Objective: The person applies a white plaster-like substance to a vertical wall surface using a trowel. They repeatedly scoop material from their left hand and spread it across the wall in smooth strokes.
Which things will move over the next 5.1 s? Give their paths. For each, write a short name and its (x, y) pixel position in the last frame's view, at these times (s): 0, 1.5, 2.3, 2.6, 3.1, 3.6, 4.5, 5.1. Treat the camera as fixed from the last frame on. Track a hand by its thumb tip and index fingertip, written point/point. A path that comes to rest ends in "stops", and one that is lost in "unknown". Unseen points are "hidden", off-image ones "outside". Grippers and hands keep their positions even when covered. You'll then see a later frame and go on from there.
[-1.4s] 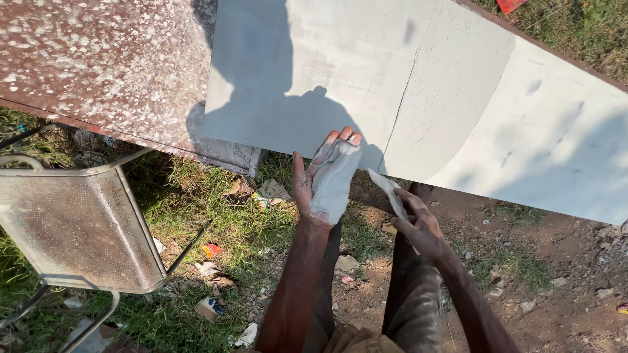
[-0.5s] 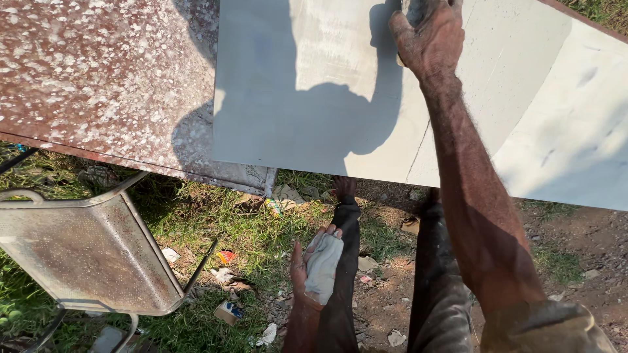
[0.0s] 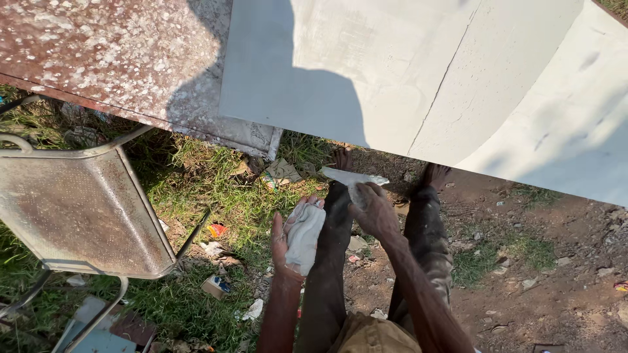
T-shaped putty scraper: (355, 184) (551, 137) (545, 50) (522, 84) (436, 171) (479, 210) (563, 63) (536, 102)
lump of white putty: (304, 238) (433, 180) (404, 238) (405, 236) (379, 230) (460, 193) hidden hidden
left hand: (274, 214)/(305, 199) (430, 143)/(441, 139) (392, 212)/(409, 210) (394, 207)/(410, 205) (370, 203)/(381, 197) (462, 175)/(469, 177) (416, 210)/(412, 209) (426, 203)/(422, 202)
right hand: (348, 205)/(361, 177) (552, 169)/(542, 137) (525, 63)/(564, 30) (497, 113)/(532, 86) (410, 182)/(443, 172) (487, 234)/(471, 203) (544, 84)/(578, 52) (511, 126)/(543, 102)

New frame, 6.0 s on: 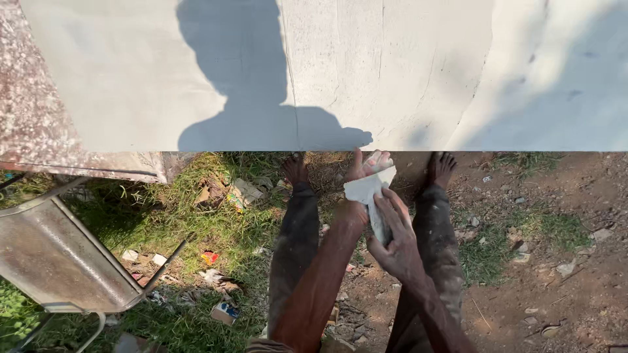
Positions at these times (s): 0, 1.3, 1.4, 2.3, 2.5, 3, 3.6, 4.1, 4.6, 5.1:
T-shaped putty scraper: (373, 195) outside outside (360, 195) (422, 203) (422, 195) (499, 237) (525, 15) (508, 19) (480, 114)
lump of white putty: hidden (298, 247) (297, 247) (300, 212) (335, 213) (376, 165) (482, 203) hidden hidden hidden
left hand: (356, 142)/(395, 143) (275, 220)/(303, 214) (274, 220)/(301, 213) (292, 187)/(301, 176) (322, 164)/(367, 163) (330, 135)/(379, 106) (478, 168)/(498, 154) (368, 204)/(382, 204) (385, 214)/(397, 214) (380, 211)/(390, 210)
right hand: (370, 239)/(379, 199) (323, 11)/outside (322, 10)/outside (366, 217)/(369, 190) (450, 242)/(416, 201) (434, 224)/(430, 184) (552, 244)/(488, 228) (515, 49)/(536, 3) (499, 40)/(515, 8) (473, 136)/(495, 115)

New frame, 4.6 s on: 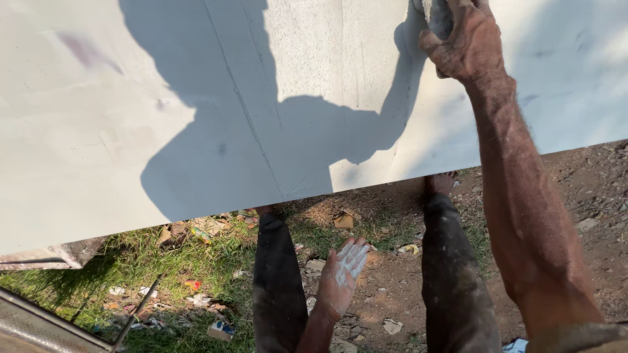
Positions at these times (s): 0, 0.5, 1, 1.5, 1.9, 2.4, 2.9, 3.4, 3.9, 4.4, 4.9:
T-shaped putty scraper: (437, 14) (426, 125) (379, 207) (358, 230) (305, 45) (277, 1) (277, 17) (327, 194) (456, 267) (470, 249) outside
lump of white putty: hidden hidden hidden (325, 212) (286, 247) (295, 284) (293, 283) (285, 295) (346, 255) (409, 227) outside
left hand: (331, 251)/(353, 240) (325, 249)/(344, 237) (329, 195)/(346, 194) (268, 192)/(315, 158) (249, 220)/(285, 199) (265, 258)/(297, 240) (264, 258)/(296, 240) (255, 271)/(287, 251) (318, 207)/(372, 196) (350, 189)/(417, 154) outside
right hand: (430, 40)/outside (419, 153)/(444, 123) (378, 243)/(389, 207) (365, 268)/(359, 228) (307, 98)/(321, 43) (283, 45)/outside (277, 43)/outside (331, 228)/(339, 195) (485, 325)/(448, 253) (473, 289)/(472, 234) outside

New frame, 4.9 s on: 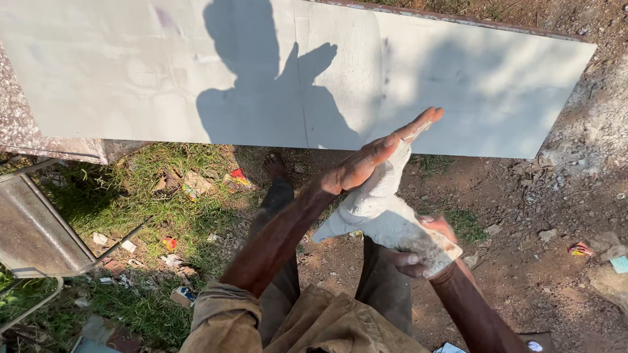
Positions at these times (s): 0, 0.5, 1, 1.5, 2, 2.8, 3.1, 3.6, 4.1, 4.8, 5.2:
T-shaped putty scraper: (391, 224) (377, 225) (404, 74) (403, 53) (399, 79) (353, 186) (348, 197) (355, 87) (314, 21) (316, 33) (324, 136)
lump of white putty: (376, 191) (374, 199) (392, 60) hidden hidden hidden hidden (338, 183) (331, 179) (326, 184) (288, 222)
left hand: (387, 140)/(432, 119) (312, 123)/(354, 137) (316, 170)/(336, 168) (333, 176)/(351, 178) (331, 176)/(348, 177) (326, 179)/(343, 184) (327, 175)/(349, 167) (321, 159)/(340, 154) (316, 153)/(336, 149) (313, 158)/(333, 154) (271, 201)/(289, 192)
right hand: (426, 218)/(382, 211) (408, 222)/(362, 208) (403, 100)/(409, 69) (392, 59)/(401, 42) (390, 104)/(405, 76) (354, 211)/(358, 181) (351, 229)/(352, 200) (352, 117)/(367, 93) (312, 49)/(324, 17) (313, 50)/(320, 18) (321, 159)/(334, 141)

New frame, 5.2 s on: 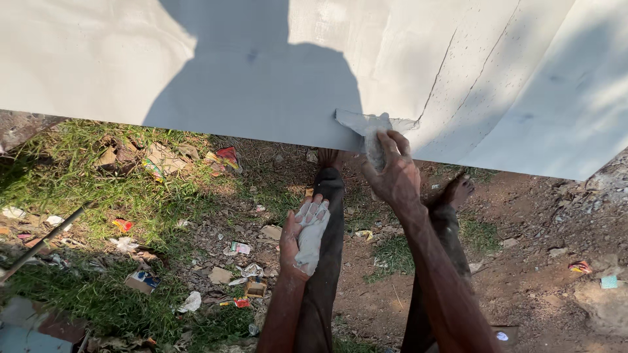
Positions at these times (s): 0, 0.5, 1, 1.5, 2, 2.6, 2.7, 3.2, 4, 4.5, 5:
T-shaped putty scraper: (375, 130) (471, 228) (462, 231) (525, 274) (569, 44) (543, 43) (542, 50) (457, 165) (449, 203) (475, 6) (462, 6)
lump of white putty: (310, 243) (373, 227) (449, 207) (518, 229) hidden hidden hidden hidden (432, 186) (370, 210) (358, 234)
left hand: (289, 213)/(310, 199) (371, 182)/(411, 186) (408, 173)/(458, 146) (523, 188)/(544, 175) (406, 193)/(415, 186) (413, 188)/(418, 184) (413, 188)/(419, 184) (391, 190)/(395, 183) (404, 149)/(437, 135) (351, 173)/(375, 165) (341, 198)/(364, 191)
right hand: (368, 165)/(386, 139) (489, 271)/(461, 224) (470, 271)/(473, 225) (570, 290)/(512, 247) (553, 83)/(579, 40) (524, 52)/(554, 25) (520, 69)/(554, 35) (434, 181)/(465, 160) (444, 241)/(451, 205) (456, 31)/outside (450, 19)/outside

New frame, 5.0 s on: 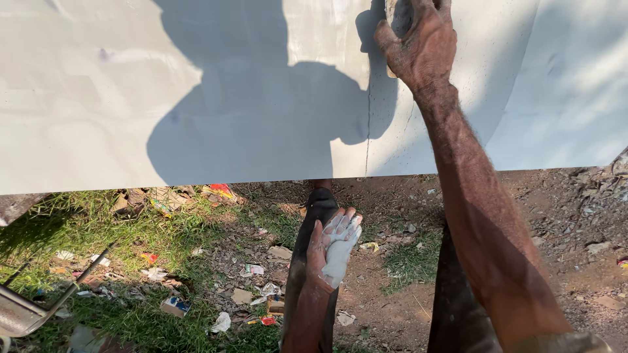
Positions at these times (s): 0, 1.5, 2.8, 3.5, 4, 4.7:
T-shaped putty scraper: (396, 18) (484, 258) (545, 209) (529, 45) (513, 69) (447, 198)
lump of white putty: (338, 257) (491, 214) (453, 179) (418, 231) (425, 226) (399, 227)
left hand: (315, 223)/(343, 210) (448, 183)/(501, 170) (423, 130)/(469, 120) (399, 200)/(424, 195) (403, 196)/(424, 199) (386, 197)/(405, 186)
right hand: (388, 32)/outside (491, 310)/(507, 272) (560, 235)/(525, 194) (520, 48)/(524, 45) (489, 105)/(524, 69) (436, 223)/(457, 193)

